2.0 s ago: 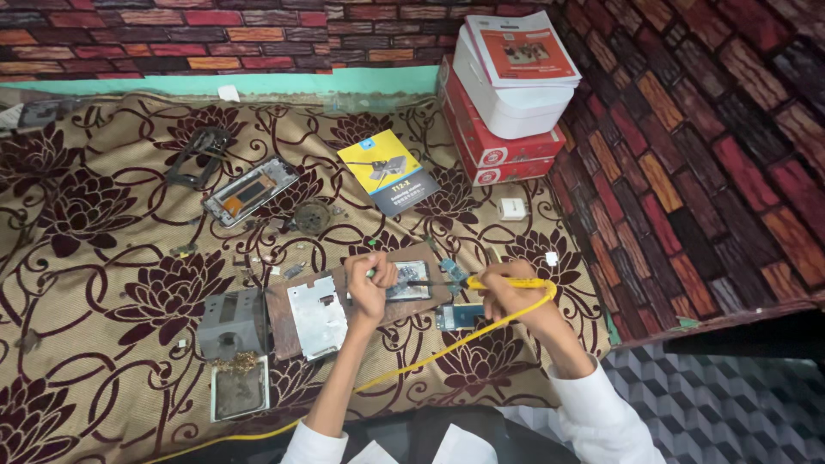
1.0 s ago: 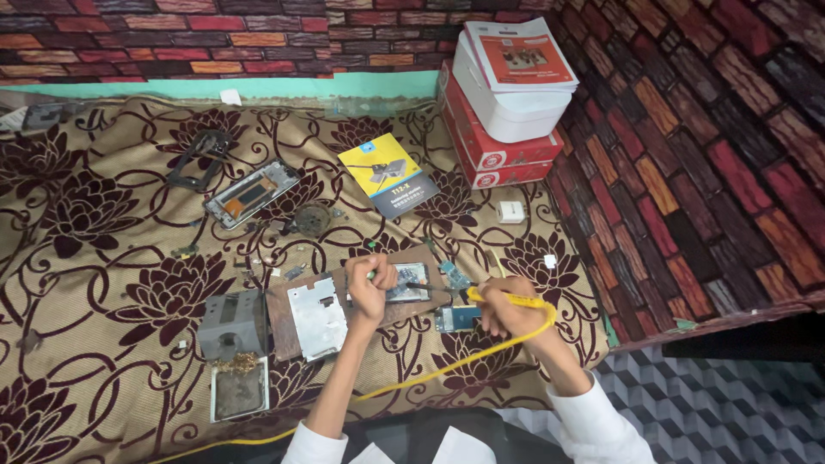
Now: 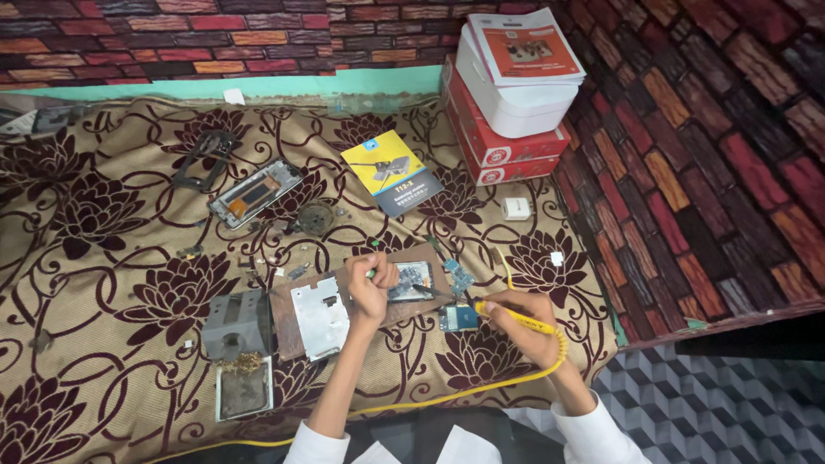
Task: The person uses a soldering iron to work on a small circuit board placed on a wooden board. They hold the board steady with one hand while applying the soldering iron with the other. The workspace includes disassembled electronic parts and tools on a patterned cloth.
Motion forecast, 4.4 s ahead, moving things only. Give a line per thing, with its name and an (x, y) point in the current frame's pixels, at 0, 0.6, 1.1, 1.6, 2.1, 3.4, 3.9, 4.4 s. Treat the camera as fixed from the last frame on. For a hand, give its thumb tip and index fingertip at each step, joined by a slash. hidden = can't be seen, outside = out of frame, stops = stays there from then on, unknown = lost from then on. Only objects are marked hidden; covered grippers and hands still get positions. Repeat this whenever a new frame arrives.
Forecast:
yellow soldering iron: (487, 308) (481, 289) (483, 288) (487, 290) (495, 289) (487, 296) (485, 295) (483, 289)
right hand: (491, 309)/(483, 307) (486, 288)/(485, 302) (484, 288)/(487, 300) (496, 283)/(490, 302) (501, 285)/(493, 294) (490, 293)/(485, 305) (490, 294)/(484, 304) (487, 283)/(483, 297)

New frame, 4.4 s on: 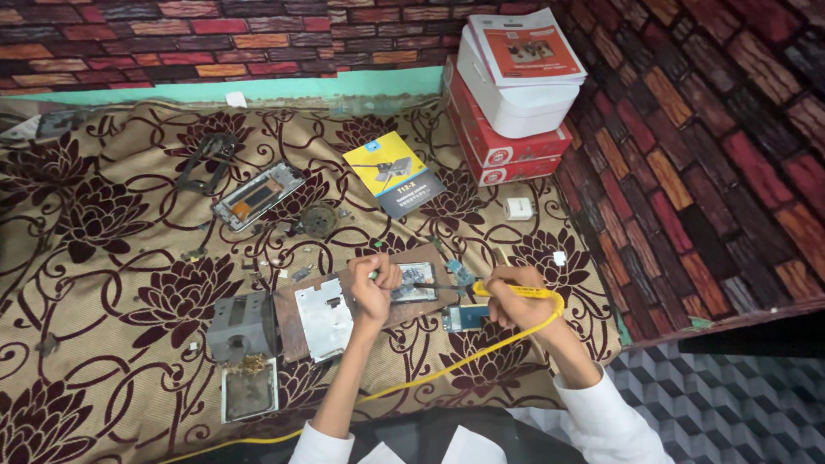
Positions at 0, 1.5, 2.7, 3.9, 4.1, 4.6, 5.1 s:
right hand: (490, 283)/(486, 297) (483, 289)/(485, 302) (483, 315)/(480, 296) (490, 299)/(493, 310) (490, 295)/(493, 308) stops

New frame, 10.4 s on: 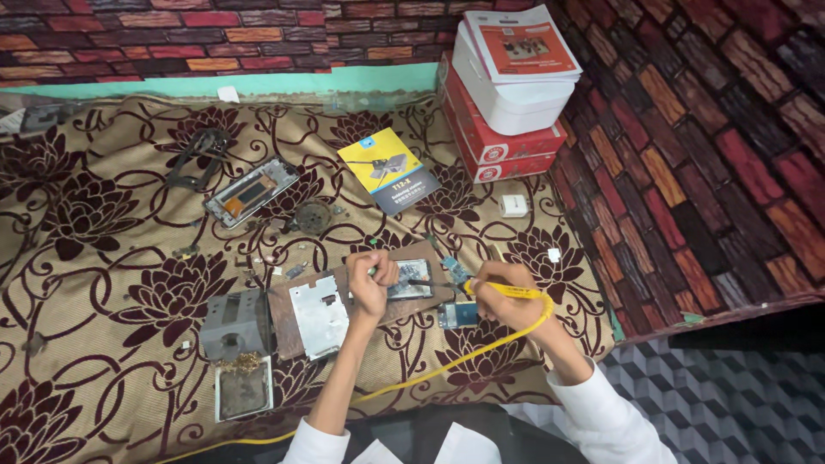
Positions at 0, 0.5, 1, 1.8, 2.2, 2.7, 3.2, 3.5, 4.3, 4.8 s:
right hand: (475, 284)/(478, 296) (475, 277)/(479, 293) (469, 287)/(477, 298) (472, 282)/(476, 292) (475, 285)/(478, 295) (470, 290)/(476, 298) (481, 296)/(480, 303) (475, 300)/(478, 307) (476, 267)/(475, 265) (464, 282)/(477, 295)

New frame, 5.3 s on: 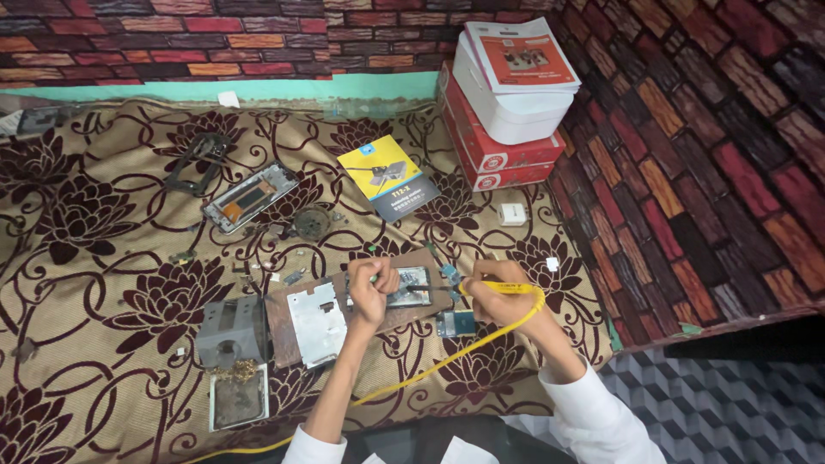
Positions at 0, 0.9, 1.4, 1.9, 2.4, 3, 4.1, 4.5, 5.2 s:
right hand: (470, 286)/(477, 300) (469, 289)/(474, 302) (476, 299)/(478, 308) (479, 296)/(479, 309) (469, 305)/(480, 311) (475, 292)/(481, 306) (474, 288)/(481, 303) (480, 286)/(482, 301) (475, 292)/(480, 305)

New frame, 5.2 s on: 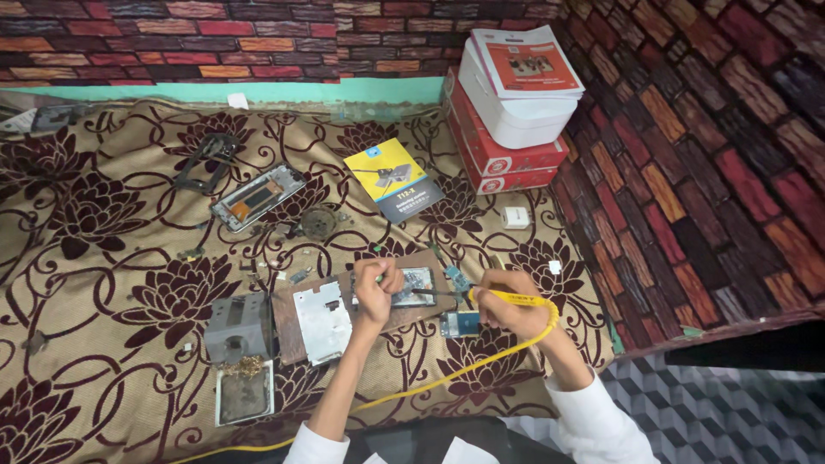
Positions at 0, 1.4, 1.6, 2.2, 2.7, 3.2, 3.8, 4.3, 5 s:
yellow soldering iron: (480, 295) (477, 283) (477, 282) (477, 292) (489, 300) (491, 322) (476, 336) (461, 337) (470, 332)
thin green-handled tool: (380, 280) (378, 278) (379, 279) (379, 278) (376, 276) (367, 271) (362, 277) (363, 264) (367, 277)
left hand: (380, 263)/(381, 286) (379, 262)/(379, 286) (379, 263)/(379, 286) (379, 262)/(380, 285) (377, 262)/(377, 284) (369, 257)/(368, 278) (362, 262)/(360, 284) (364, 247)/(364, 272) (367, 259)/(367, 283)
right hand: (478, 294)/(483, 307) (472, 279)/(474, 293) (475, 275)/(478, 288) (470, 293)/(477, 304) (487, 299)/(488, 306) (491, 325)/(489, 329) (474, 341)/(478, 344) (459, 343)/(462, 343) (468, 339)/(471, 337)

